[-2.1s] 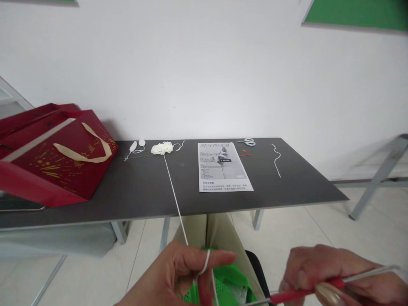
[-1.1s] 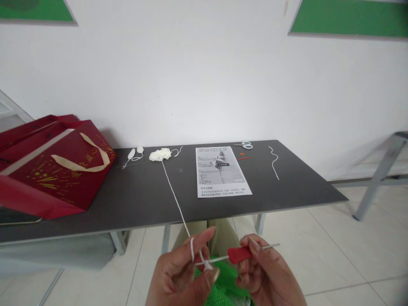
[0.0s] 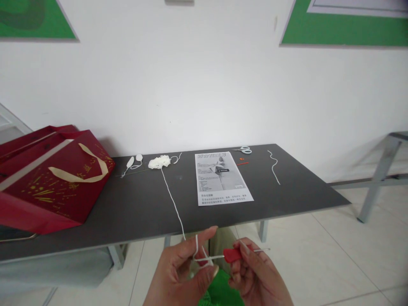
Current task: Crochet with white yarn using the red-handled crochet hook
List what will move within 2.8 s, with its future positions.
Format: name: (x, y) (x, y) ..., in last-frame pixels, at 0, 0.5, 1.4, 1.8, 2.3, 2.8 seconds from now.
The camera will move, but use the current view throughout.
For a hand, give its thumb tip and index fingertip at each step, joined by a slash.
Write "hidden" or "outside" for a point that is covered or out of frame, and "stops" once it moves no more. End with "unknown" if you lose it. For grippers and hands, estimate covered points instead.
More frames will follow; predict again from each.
red-handled crochet hook: (233, 255) (230, 245) (227, 248) (233, 246) (235, 248) (240, 251)
left hand: (218, 264)/(213, 232) (215, 256)/(210, 240) (220, 252)/(213, 230) (213, 260)/(209, 230) (214, 270)/(208, 232) (218, 273)/(209, 238)
right hand: (238, 244)/(235, 246) (237, 236)/(233, 237) (234, 235)/(229, 240) (238, 233)/(234, 238) (241, 235)/(236, 238) (246, 236)/(242, 243)

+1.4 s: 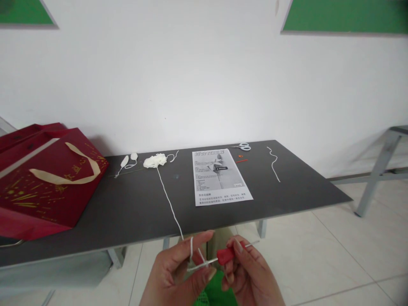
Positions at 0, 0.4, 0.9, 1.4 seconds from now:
red-handled crochet hook: (226, 256) (232, 254) (234, 255) (240, 260)
white yarn crochet piece: (206, 265) (205, 267) (203, 276) (204, 283)
left hand: (216, 264)/(209, 236) (209, 274)/(206, 236) (210, 287)/(204, 239) (214, 291)/(205, 247)
right hand: (232, 241)/(228, 246) (237, 240)/(233, 245) (241, 242)/(235, 244) (246, 243)/(241, 250)

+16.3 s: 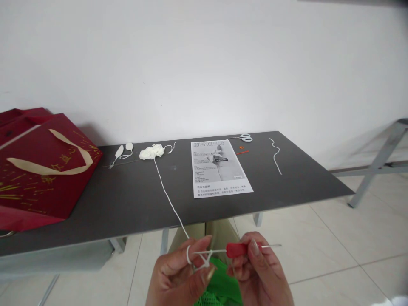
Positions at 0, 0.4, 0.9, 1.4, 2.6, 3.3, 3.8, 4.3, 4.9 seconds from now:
red-handled crochet hook: (237, 250) (229, 254) (233, 251) (234, 253) (225, 240) (226, 229) hidden hidden (220, 173)
white yarn crochet piece: (206, 262) (204, 263) (209, 266) (212, 266) (213, 250) (212, 232) (209, 224) (213, 213) (210, 174)
left hand: (215, 265)/(205, 242) (211, 261)/(196, 217) (218, 271)/(206, 230) (217, 269)/(206, 228) (215, 255)/(210, 218) (216, 228)/(207, 200) (211, 222)/(207, 200) (220, 211)/(216, 187) (217, 176)/(215, 168)
right hand: (248, 242)/(243, 242) (236, 250)/(234, 244) (240, 249)/(238, 243) (240, 250)/(240, 243) (234, 235)/(232, 229) (233, 225)/(230, 224) unknown

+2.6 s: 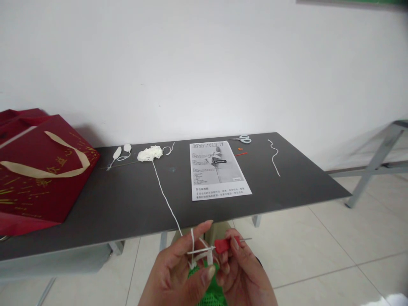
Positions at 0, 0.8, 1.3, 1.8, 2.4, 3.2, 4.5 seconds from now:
red-handled crochet hook: (222, 246) (223, 234) hidden hidden (218, 176) (212, 178) (211, 182)
white yarn crochet piece: (210, 258) (210, 237) (207, 229) (211, 217) (208, 178) (203, 179) (201, 184)
left hand: (212, 263)/(207, 223) (213, 234)/(205, 204) (209, 226)/(205, 204) (218, 216)/(214, 190) (215, 179)/(213, 171) (206, 176)/(206, 168) (204, 183)/(200, 168)
right hand: (231, 241)/(230, 234) (230, 230)/(228, 228) unknown

